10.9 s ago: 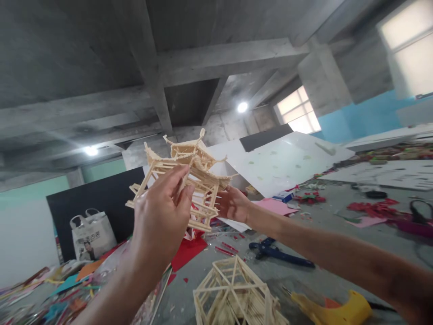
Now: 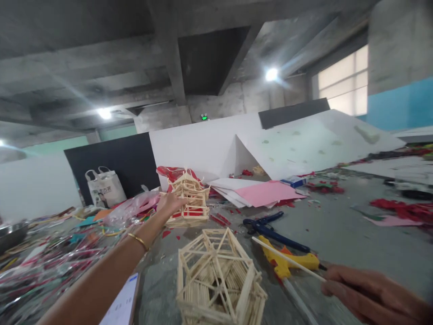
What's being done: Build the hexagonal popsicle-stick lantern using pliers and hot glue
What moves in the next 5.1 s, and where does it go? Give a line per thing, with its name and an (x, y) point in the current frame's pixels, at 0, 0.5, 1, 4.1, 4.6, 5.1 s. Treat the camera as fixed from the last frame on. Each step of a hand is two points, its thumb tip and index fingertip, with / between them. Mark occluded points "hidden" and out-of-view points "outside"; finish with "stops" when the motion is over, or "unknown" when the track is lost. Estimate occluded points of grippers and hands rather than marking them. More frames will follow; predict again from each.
thin wooden stick: hidden hidden (274, 256) (246, 202) (226, 209) (216, 193)

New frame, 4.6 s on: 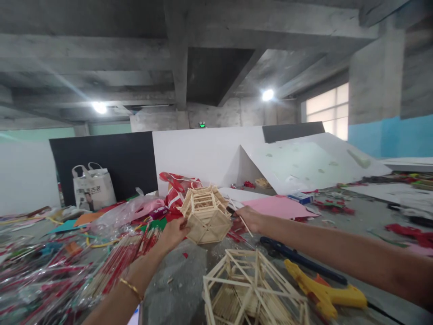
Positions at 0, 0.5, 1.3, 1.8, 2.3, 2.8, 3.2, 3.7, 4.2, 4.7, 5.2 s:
thin wooden stick: (245, 225) (234, 205) (218, 177) (214, 176) (213, 178) (212, 183) (210, 188) (211, 182) (214, 177) (218, 172) (221, 167)
left hand: (188, 228)/(189, 228) (189, 232)/(192, 230) (173, 229)/(174, 234) (165, 232)/(167, 234) (166, 238)/(167, 242) (164, 240)/(167, 243) (165, 247)/(169, 250) (164, 248)/(169, 249) (165, 254)/(169, 256) (167, 258)/(174, 255) (168, 264)/(175, 257)

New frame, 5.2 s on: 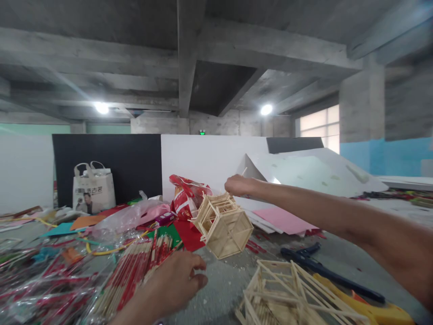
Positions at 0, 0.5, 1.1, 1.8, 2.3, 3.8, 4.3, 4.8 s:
wooden stick pavilion lantern with tiered roof: (222, 225) (222, 225) (222, 225) (222, 225) (222, 225) (224, 226) (227, 222) (236, 222)
thin wooden stick: (242, 173) (242, 173) hidden hidden hidden (244, 178) (256, 180) (285, 189)
left hand: (201, 277)/(206, 270) (203, 282)/(206, 273) (202, 288)/(204, 275) (198, 282)/(203, 272) (201, 281)/(205, 272) unknown
right hand: (234, 193)/(233, 193) (233, 194)/(232, 195) (233, 192)/(232, 192) (235, 189)/(233, 190) (230, 194)/(228, 194) (230, 199)/(227, 197) (240, 198)/(238, 198) (259, 202)/(258, 205)

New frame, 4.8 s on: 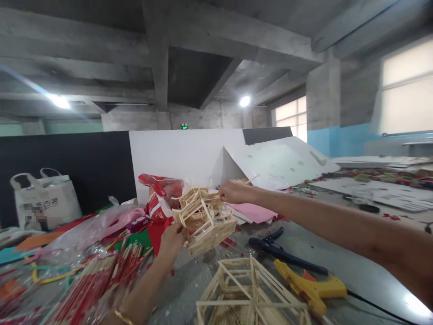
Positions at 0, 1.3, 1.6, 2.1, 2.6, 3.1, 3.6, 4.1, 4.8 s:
wooden stick pavilion lantern with tiered roof: (203, 219) (219, 219) (217, 221) stops
left hand: (188, 228)/(189, 235) (202, 230)/(198, 228) (200, 230)/(196, 226) (199, 231)/(196, 230) (196, 232)/(195, 231) (196, 234)/(196, 233) stops
right hand: (224, 197)/(225, 200) (244, 210)/(243, 212) (243, 210)/(242, 212) (240, 210)/(239, 211) (239, 210)/(239, 210) (239, 211)/(239, 212) stops

